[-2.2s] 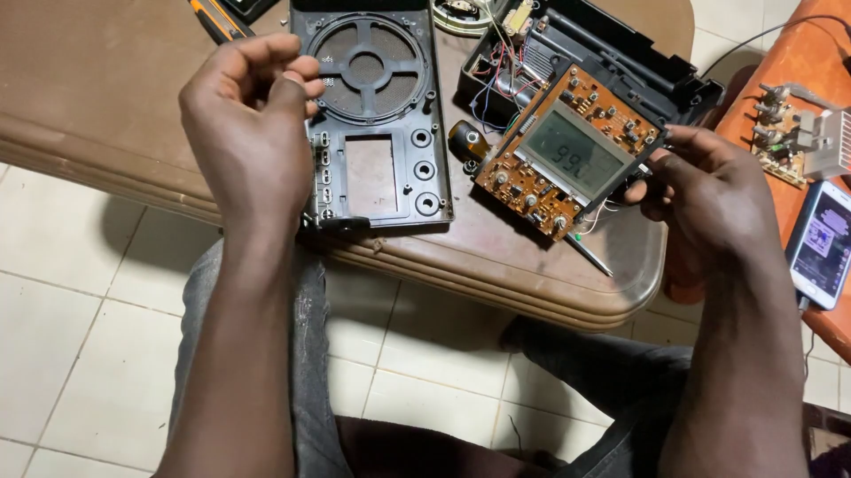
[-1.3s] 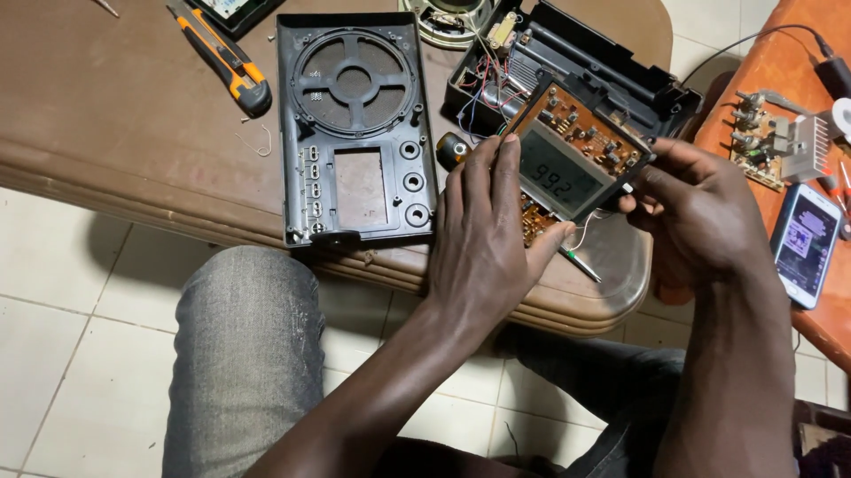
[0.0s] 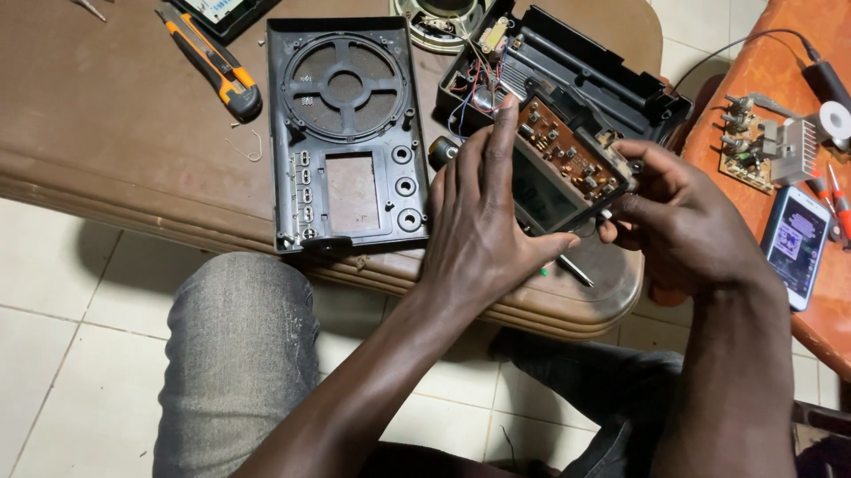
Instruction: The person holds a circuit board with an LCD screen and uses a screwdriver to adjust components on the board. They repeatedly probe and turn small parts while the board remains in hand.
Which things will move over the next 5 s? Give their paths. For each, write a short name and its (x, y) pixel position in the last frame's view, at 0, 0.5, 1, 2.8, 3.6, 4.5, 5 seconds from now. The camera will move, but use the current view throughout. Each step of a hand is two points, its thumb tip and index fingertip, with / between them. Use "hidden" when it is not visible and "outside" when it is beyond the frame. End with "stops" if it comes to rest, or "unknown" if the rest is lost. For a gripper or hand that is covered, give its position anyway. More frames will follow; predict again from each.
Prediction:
circuit board with LCD screen: (558, 170) (554, 171) (556, 179) (337, 194) (507, 154) (536, 159) (518, 176)
thin white wire with green LED: hidden hidden hidden (586, 241) (530, 182) stops
left hand: (576, 246)/(501, 104) (566, 244)/(503, 103) (578, 245)/(506, 109) (370, 368)/(377, 303) (541, 245)/(445, 87) (570, 251)/(474, 94) (543, 267)/(471, 119)
right hand: (613, 207)/(595, 161) (607, 214)/(589, 166) (606, 208)/(582, 178) (646, 163)/(611, 164) (696, 159)/(692, 157) (640, 142)/(654, 119) (636, 159)/(629, 117)

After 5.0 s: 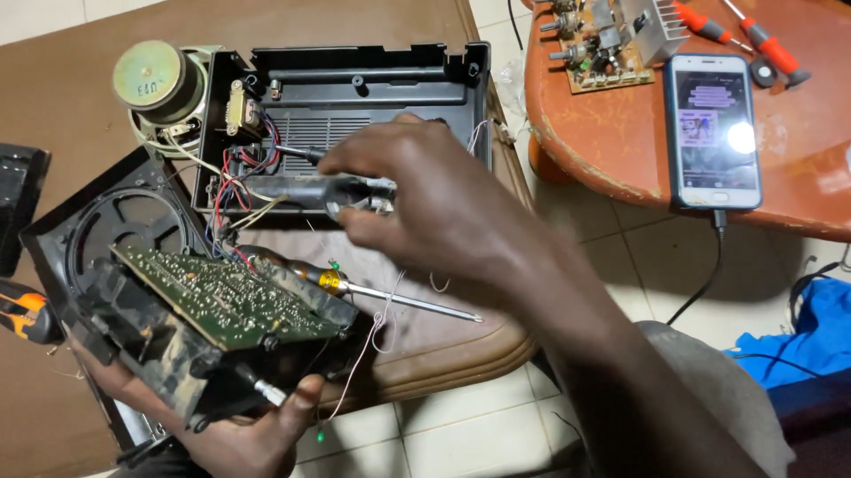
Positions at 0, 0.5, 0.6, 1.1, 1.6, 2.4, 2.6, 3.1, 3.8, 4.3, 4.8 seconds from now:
circuit board with LCD screen: (213, 325) (223, 313) (221, 308) (218, 224) (199, 187) (182, 188) (214, 178) (210, 180) (140, 211) (145, 202) (167, 200)
left hand: (318, 379)/(85, 331) (326, 368)/(97, 302) (321, 363)/(92, 289) (235, 335)/(41, 211) (246, 287)/outside (254, 281)/outside (277, 277)/outside (271, 269)/outside (142, 315)/outside (160, 314)/outside (220, 297)/(1, 200)
right hand: (341, 221)/(317, 176) (300, 310)/(284, 306) (297, 305)/(281, 301) (334, 211)/(354, 227) (307, 173)/(307, 165) (282, 174)/(320, 194) (320, 158)/(353, 177) (319, 165)/(355, 192) (223, 194)/(215, 155) (254, 202)/(237, 183) (264, 198)/(306, 223)

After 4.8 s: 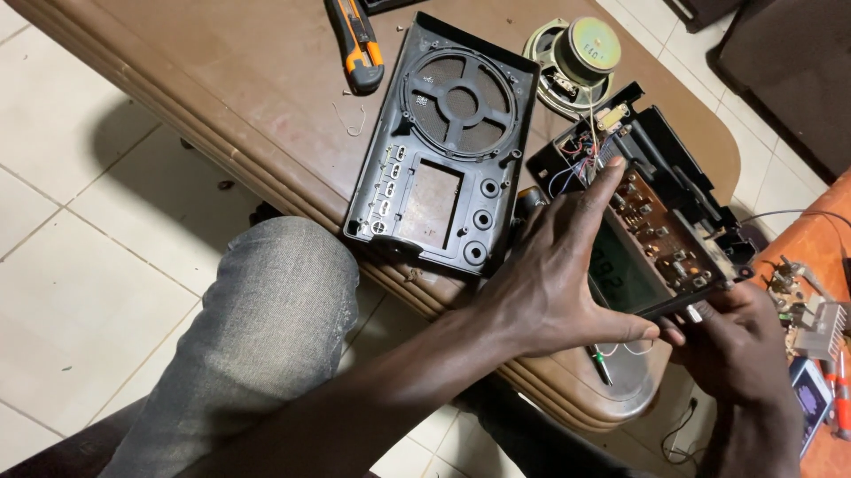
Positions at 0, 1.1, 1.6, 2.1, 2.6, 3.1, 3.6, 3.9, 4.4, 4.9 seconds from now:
left hand: (651, 342)/(615, 159) (647, 345)/(618, 162) (639, 351)/(623, 167) (637, 343)/(635, 167) (647, 335)/(624, 162) (641, 336)/(634, 163) (636, 336)/(642, 165) (637, 335)/(644, 165) (639, 338)/(646, 166) (647, 330)/(634, 160)
right hand: (673, 294)/(682, 334) (676, 292)/(683, 312) (654, 321)/(653, 324) (661, 312)/(662, 308) (674, 294)/(663, 290) (666, 293)/(673, 317) (653, 300)/(674, 309) (659, 289)/(681, 301) (663, 301)/(670, 298) (669, 315)/(679, 313)

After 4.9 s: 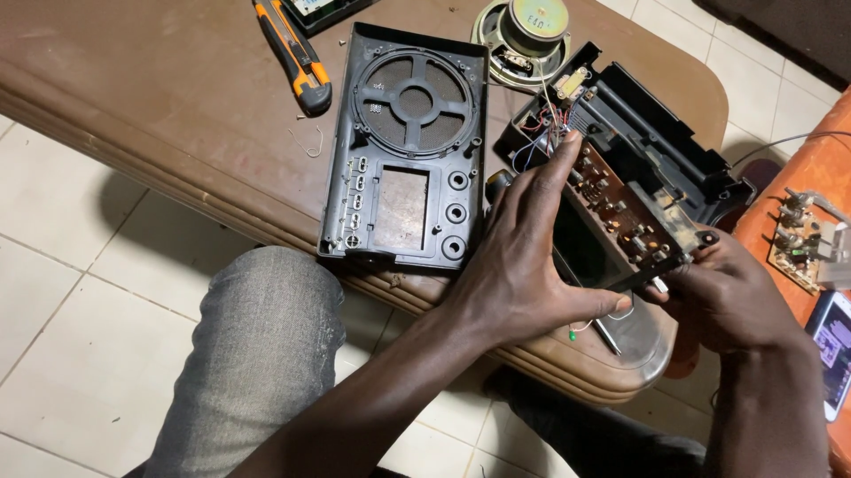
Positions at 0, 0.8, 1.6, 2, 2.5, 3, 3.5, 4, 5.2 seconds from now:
left hand: (623, 309)/(571, 137) (621, 318)/(584, 139) (615, 315)/(589, 143) (617, 317)/(586, 140) (617, 314)/(582, 137) (621, 309)/(571, 137) (622, 311)/(572, 134) (625, 305)/(568, 129) (603, 267)/(567, 148)
right hand: (659, 283)/(666, 280) (647, 272)/(669, 267) (654, 276)/(677, 287) (645, 263)/(673, 276) (647, 269)/(663, 264) (650, 279)/(648, 264) (644, 283)/(664, 299) (651, 273)/(675, 282) (684, 219)/(677, 187)

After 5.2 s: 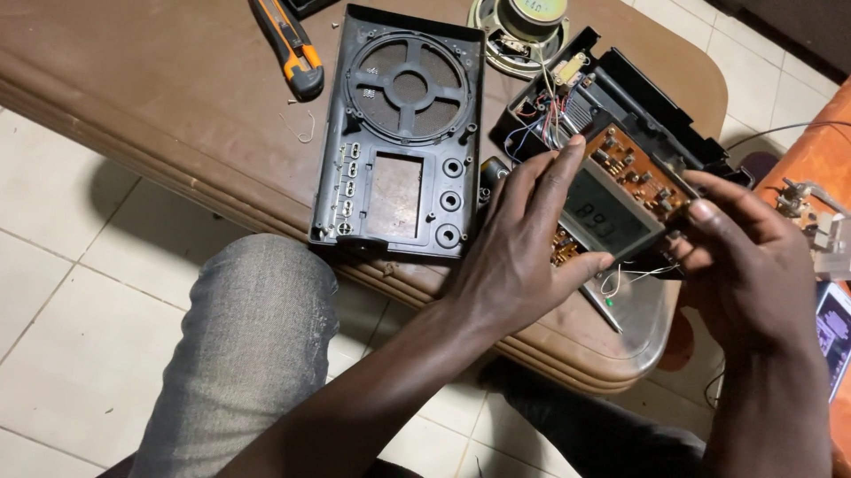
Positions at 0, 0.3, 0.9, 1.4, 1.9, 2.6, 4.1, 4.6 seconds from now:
thin white wire with green LED: (625, 279) (625, 279) (625, 279) (629, 263) (620, 277) (619, 272) (637, 258) (639, 252)
left hand: (605, 261)/(571, 139) (585, 251)/(566, 150) (558, 223)/(549, 165) (559, 241)/(557, 184) (562, 240)/(557, 187) (559, 242)/(558, 188) (564, 240)/(555, 180) (565, 242)/(558, 180)
right hand: (688, 213)/(680, 180) (696, 195)/(687, 172) (717, 198)/(705, 180) (634, 295)/(627, 272) (607, 299)/(604, 277) (609, 297)/(611, 272) (668, 252)/(673, 248) (618, 285)/(612, 273)

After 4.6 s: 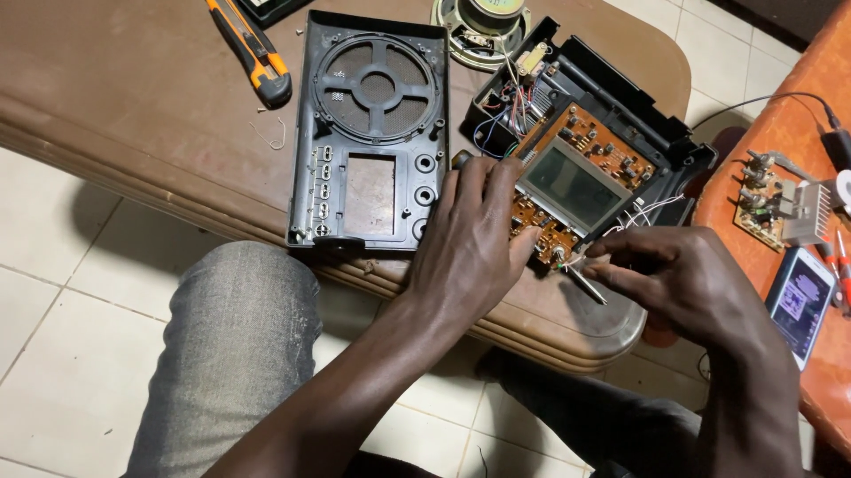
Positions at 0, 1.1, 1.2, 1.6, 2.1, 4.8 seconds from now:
thin white wire with green LED: (605, 239) (623, 230) (613, 252) (636, 241) stops
right hand: (588, 273)/(583, 262) (618, 249)/(594, 260) (637, 253)/(615, 260) (704, 214)/(700, 213) (699, 198)/(690, 185) (834, 199)/(807, 210)

